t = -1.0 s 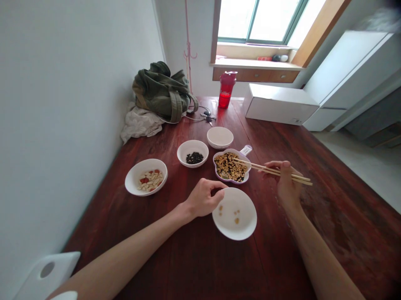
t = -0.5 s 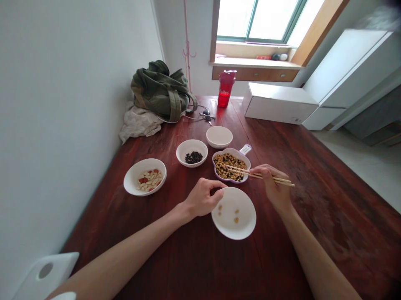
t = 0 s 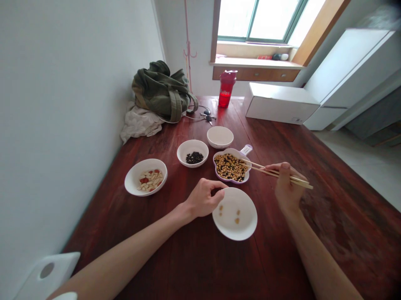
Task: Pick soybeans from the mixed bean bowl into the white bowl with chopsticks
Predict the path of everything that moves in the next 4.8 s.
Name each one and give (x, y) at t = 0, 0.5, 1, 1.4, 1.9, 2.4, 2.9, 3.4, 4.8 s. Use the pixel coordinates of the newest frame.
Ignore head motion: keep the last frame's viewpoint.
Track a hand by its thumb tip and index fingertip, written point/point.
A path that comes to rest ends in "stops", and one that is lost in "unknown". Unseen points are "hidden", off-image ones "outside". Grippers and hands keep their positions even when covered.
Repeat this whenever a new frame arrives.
pair of wooden chopsticks: (274, 173) (267, 172) (264, 175) (263, 177) (263, 176) (271, 173) (264, 180) (266, 172) (267, 178)
white bowl with a few soybeans: (235, 213) (235, 213) (235, 211) (234, 207) stops
left hand: (224, 192)/(232, 191) (224, 192)/(232, 190) (223, 190)/(231, 189) (222, 187)/(231, 185) stops
right hand: (285, 164)/(267, 169) (274, 164)/(260, 168) (269, 167)/(257, 172) (268, 169)/(256, 173) (269, 169)/(256, 175) (291, 165)/(269, 172) (288, 162)/(272, 180) (290, 162)/(269, 171) (299, 161)/(278, 177)

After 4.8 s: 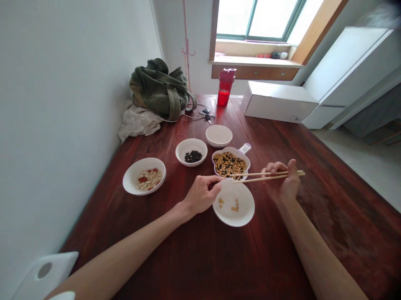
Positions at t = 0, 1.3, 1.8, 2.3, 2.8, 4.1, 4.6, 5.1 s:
pair of wooden chopsticks: (265, 176) (264, 174) (264, 174) (268, 173) (264, 174) (261, 172) (256, 173) (255, 171)
right hand: (297, 159)/(276, 175) (282, 162)/(263, 172) (282, 162)/(262, 173) (289, 163)/(267, 174) (275, 163)/(261, 173) (281, 160)/(262, 171) (267, 161)/(255, 171) (269, 160)/(257, 170)

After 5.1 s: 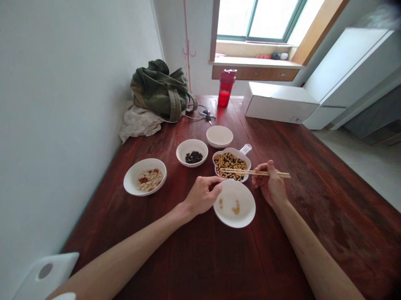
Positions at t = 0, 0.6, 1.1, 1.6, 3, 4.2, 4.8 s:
pair of wooden chopsticks: (256, 172) (257, 173) (259, 176) (260, 176) (277, 175) (264, 173) (257, 173)
white bowl with a few soybeans: (234, 203) (234, 203) (235, 204) (234, 204) (235, 214) (235, 202) (234, 202)
left hand: (222, 186)/(230, 183) (222, 185)/(230, 182) (222, 185)/(230, 182) (222, 185)/(231, 181) (226, 192)/(231, 192) (224, 184)/(229, 183) (223, 184)/(229, 183)
right hand: (270, 161)/(258, 171) (272, 161)/(260, 171) (275, 161)/(267, 174) (276, 161)/(269, 174) (311, 164)/(278, 175) (285, 161)/(264, 172) (271, 161)/(257, 171)

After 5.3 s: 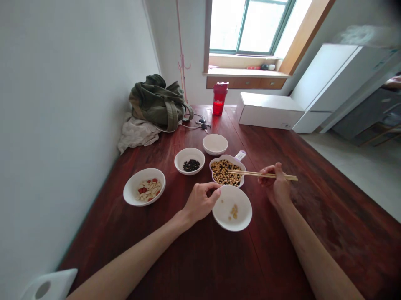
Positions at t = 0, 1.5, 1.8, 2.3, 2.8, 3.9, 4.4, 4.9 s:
pair of wooden chopsticks: (263, 174) (255, 176) (257, 177) (255, 178) (250, 179) (268, 174) stops
left hand: (221, 190)/(226, 190) (217, 182)/(216, 167) (216, 181)/(214, 171) (215, 180)/(213, 172) (217, 180)/(217, 180) stops
right hand: (277, 163)/(265, 174) (255, 169)/(248, 175) (255, 169)/(250, 176) (254, 171)/(248, 178) (248, 174)/(242, 177) (270, 169)/(261, 176) (287, 163)/(266, 176) (285, 163)/(266, 178)

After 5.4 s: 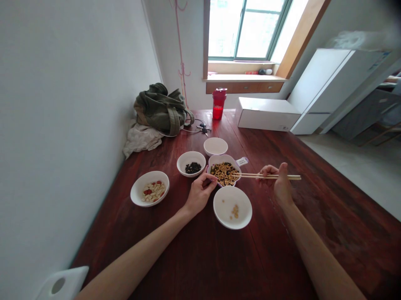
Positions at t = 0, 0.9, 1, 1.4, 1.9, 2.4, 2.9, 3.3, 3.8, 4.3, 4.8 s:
left hand: (218, 182)/(218, 180) (219, 182)/(211, 163) stops
right hand: (285, 163)/(265, 177) (286, 164)/(269, 178) (286, 164)/(269, 178) (288, 164)/(269, 178) (287, 163)/(270, 179) (285, 164)/(269, 179) (284, 164)/(268, 178) (283, 164)/(267, 179) (278, 165)/(267, 178) (254, 173)/(252, 175) (266, 167)/(261, 172)

